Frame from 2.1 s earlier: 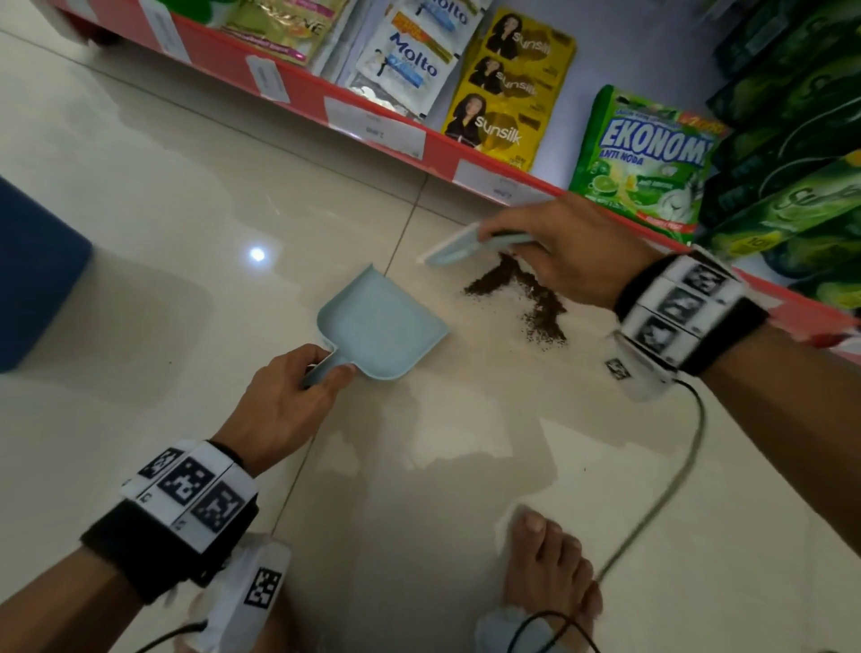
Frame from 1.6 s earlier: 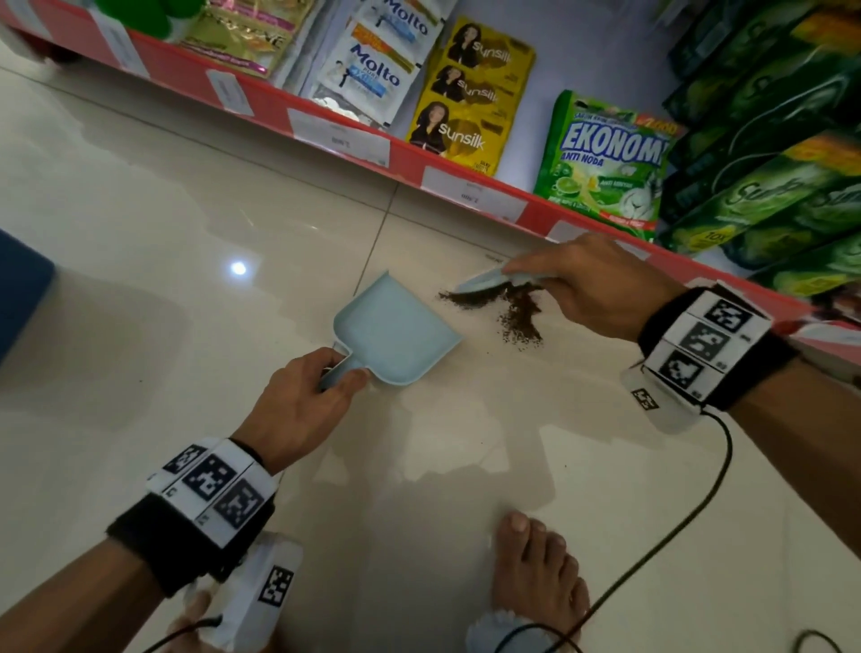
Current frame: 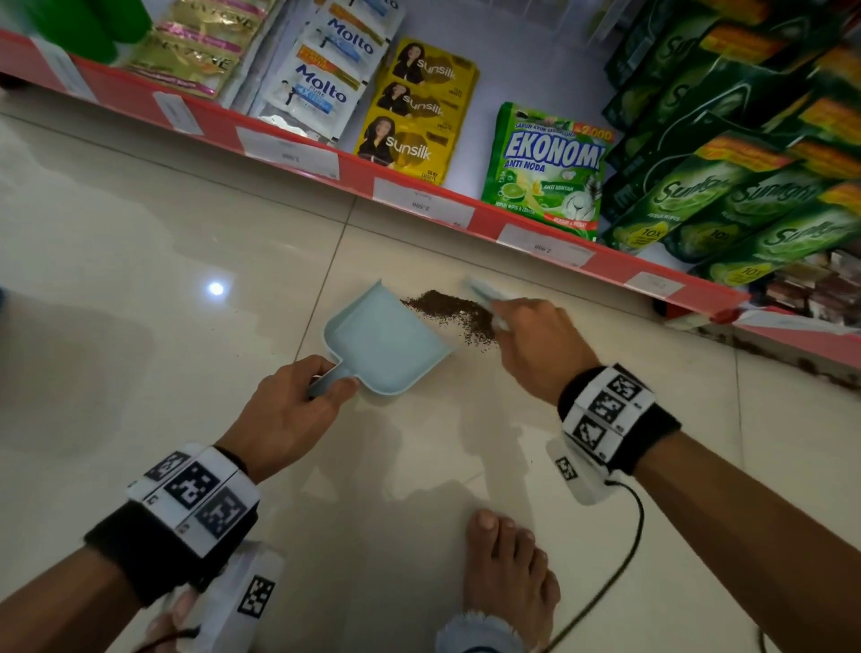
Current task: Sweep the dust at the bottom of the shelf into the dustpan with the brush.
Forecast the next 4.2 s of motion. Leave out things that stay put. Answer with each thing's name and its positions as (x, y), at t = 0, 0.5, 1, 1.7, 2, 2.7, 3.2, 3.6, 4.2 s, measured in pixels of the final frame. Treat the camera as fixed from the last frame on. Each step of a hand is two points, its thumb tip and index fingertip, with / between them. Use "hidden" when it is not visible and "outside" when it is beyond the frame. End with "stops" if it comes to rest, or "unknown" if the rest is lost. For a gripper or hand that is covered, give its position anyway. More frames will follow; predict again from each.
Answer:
light blue dustpan: (382, 342) (363, 355) (344, 368) (326, 400) (313, 400) (341, 383) (325, 394) (355, 381) (348, 377)
small light blue hand brush: (487, 302) (510, 312) (426, 247) (315, 262) (429, 308) (476, 309) (416, 324) (469, 288) (497, 330)
right hand: (500, 322)/(484, 305) (513, 325)/(512, 334) (447, 257)/(429, 242) (351, 253)/(326, 254) (470, 305)/(445, 303) (531, 309)/(498, 304) (480, 318)/(434, 317) (526, 294)/(498, 278) (516, 309)/(508, 303)

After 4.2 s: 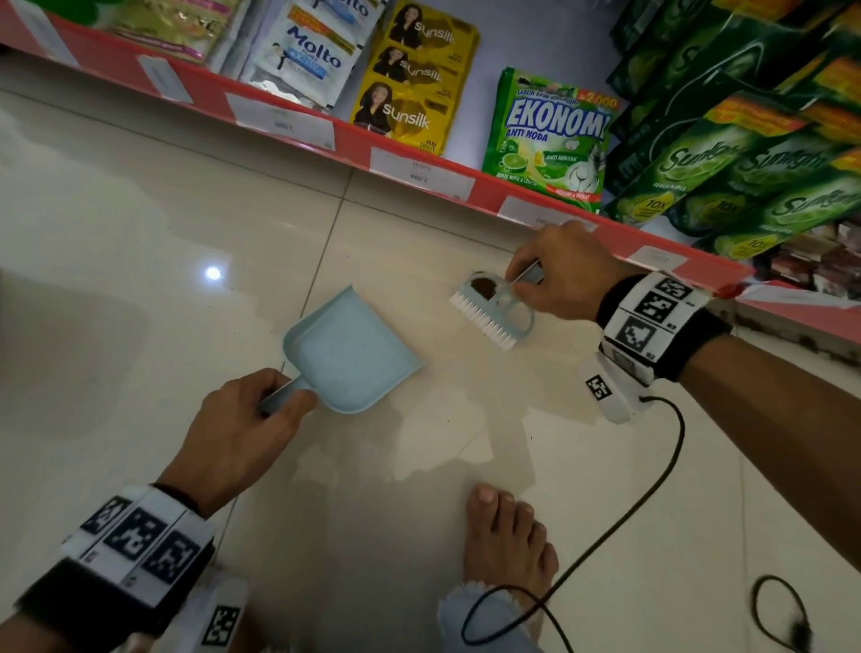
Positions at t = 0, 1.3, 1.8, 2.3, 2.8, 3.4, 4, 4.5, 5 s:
light blue dustpan: (347, 353) (350, 353) (352, 350) (362, 348) (370, 348) (372, 350) (358, 350) (331, 363) (334, 359)
small light blue hand brush: (498, 306) (498, 278) (516, 271) (500, 257) (562, 265) (510, 238) (452, 228) (384, 215) (468, 292)
left hand: (311, 385)/(282, 419) (317, 384)/(281, 417) (316, 384)/(282, 415) (324, 373)/(289, 407) (334, 375)/(300, 408) (334, 381)/(302, 411) (320, 384)/(289, 414) (298, 397)/(260, 434) (298, 393)/(262, 427)
right hand: (517, 284)/(509, 278) (557, 301)/(520, 280) (573, 315)/(536, 281) (536, 293)/(512, 272) (578, 290)/(565, 259) (528, 265)/(507, 229) (484, 256)/(458, 225) (416, 213)/(383, 205) (521, 293)/(480, 291)

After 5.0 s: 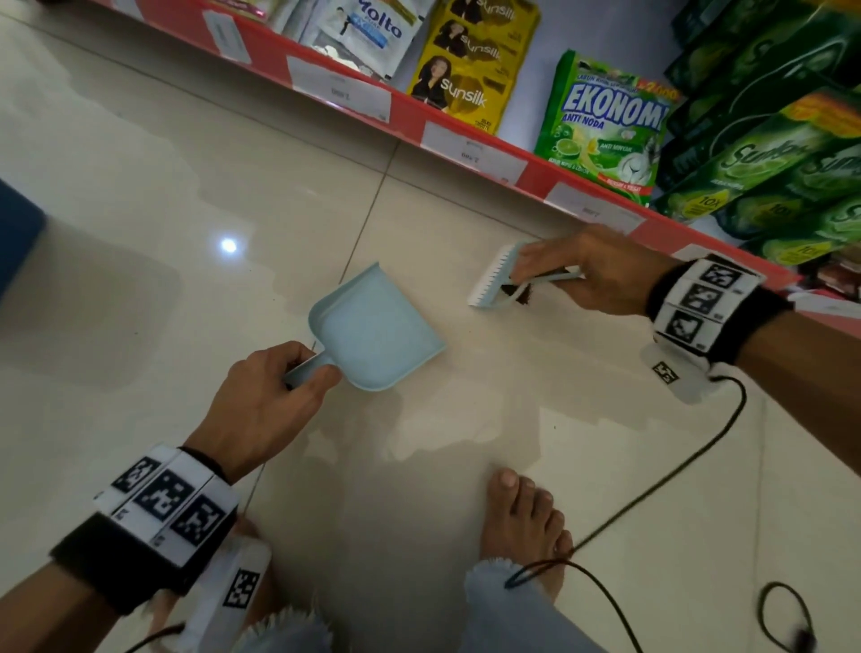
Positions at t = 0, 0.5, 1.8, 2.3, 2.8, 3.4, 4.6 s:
light blue dustpan: (373, 331) (383, 323) hidden (427, 328) (423, 337) (443, 335) (485, 321)
small light blue hand brush: (507, 276) (497, 254) (555, 289) (617, 271) (567, 243) (579, 252) (514, 290)
right hand: (560, 281)/(519, 276) (543, 266)/(490, 255) (575, 310)/(556, 288) (623, 295)/(613, 257) (578, 252)/(565, 241) (595, 269)/(584, 252) (535, 290)/(522, 281)

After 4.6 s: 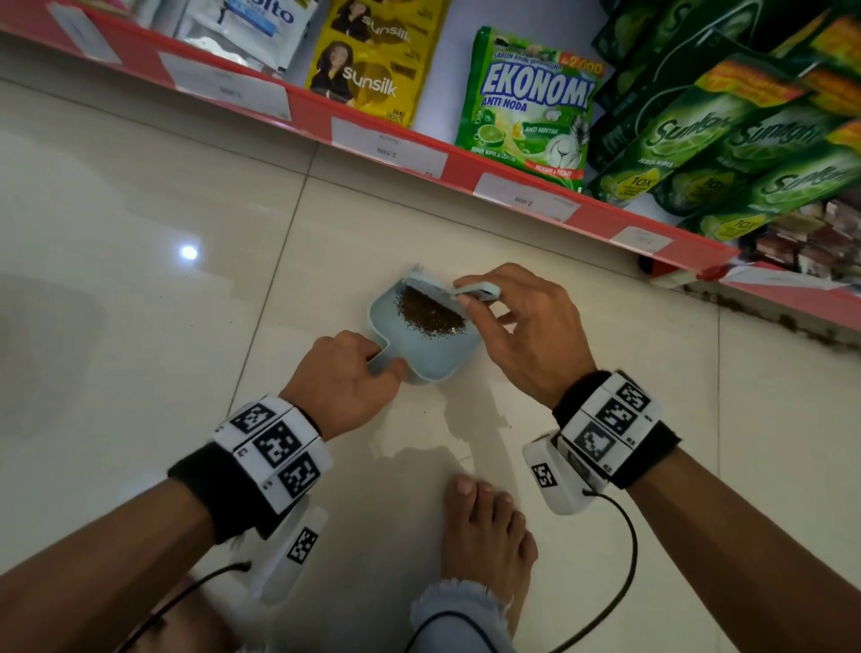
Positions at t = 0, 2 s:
light blue dustpan: (422, 329) (400, 344)
small light blue hand brush: (448, 294) (449, 234)
left hand: (404, 356)/(369, 388) (380, 381)/(372, 401)
right hand: (468, 293)/(457, 283) (471, 241)/(450, 227)

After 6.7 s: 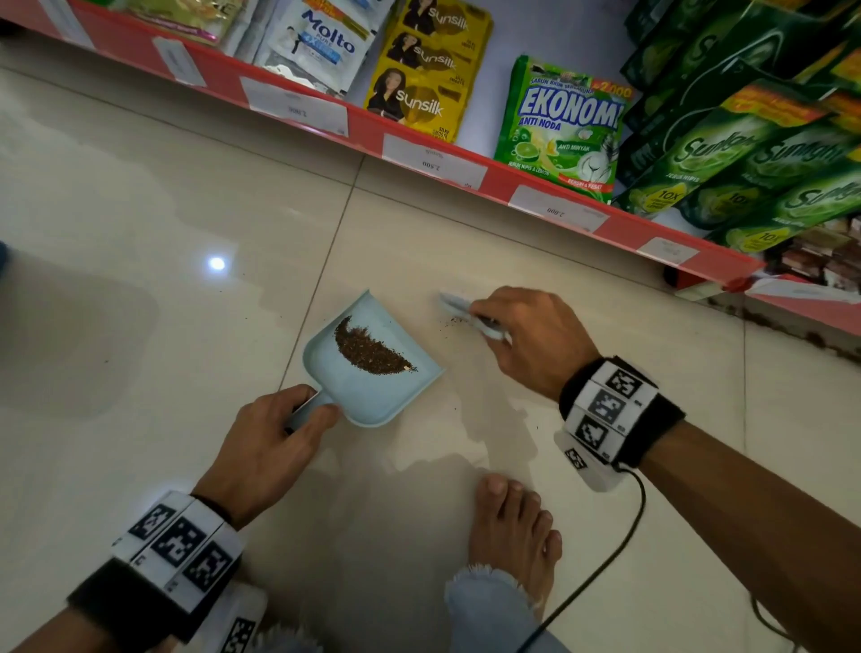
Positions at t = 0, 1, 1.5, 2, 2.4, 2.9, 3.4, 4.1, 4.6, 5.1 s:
light blue dustpan: (367, 362) (373, 364) (373, 364) (373, 364) (393, 369) (424, 384) (442, 370) (439, 371) (434, 372) (430, 375)
small light blue hand brush: (468, 314) (489, 287) (484, 318) (494, 325) (500, 275) (500, 319) (495, 329) (483, 319) (484, 315) (467, 341)
left hand: (336, 401)/(308, 433) (383, 426)/(341, 450) unknown
right hand: (486, 326)/(470, 322) (503, 291)/(492, 280) (502, 303)/(505, 299) (499, 309)/(491, 300) (512, 268)/(508, 257) (513, 318)/(501, 311) (498, 335)/(493, 329) (501, 313)/(498, 322) (497, 323)/(493, 330) (474, 341)/(476, 348)

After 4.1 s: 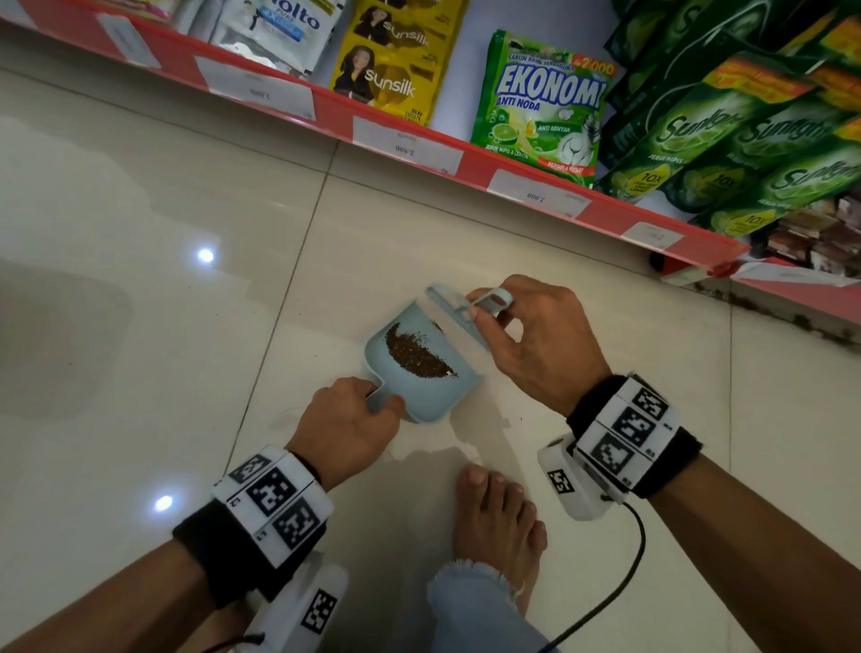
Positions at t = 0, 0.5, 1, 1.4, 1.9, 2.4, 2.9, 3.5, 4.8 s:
light blue dustpan: (417, 365) (412, 366) (408, 370) (402, 372) (398, 375) (389, 378) (382, 380) (383, 381) (644, 350)
small light blue hand brush: (461, 311) (463, 307) (445, 334) (445, 333) (440, 322) (441, 306) (434, 321) (427, 315) (818, 344)
left hand: (402, 391)/(377, 422) (396, 394)/(368, 425) (391, 395)/(364, 429) (385, 397)/(356, 429) (379, 401)/(351, 434) (370, 404)/(340, 438) (365, 407)/(334, 441) (366, 407)/(332, 443) (609, 354)/(576, 372)
right hand: (479, 304)/(476, 314) (476, 314)/(473, 321) (451, 334)/(455, 341) (455, 327)/(454, 330) (457, 306)/(456, 316) (457, 311)/(453, 314) (439, 323)/(444, 330) (439, 305)/(440, 314) outside

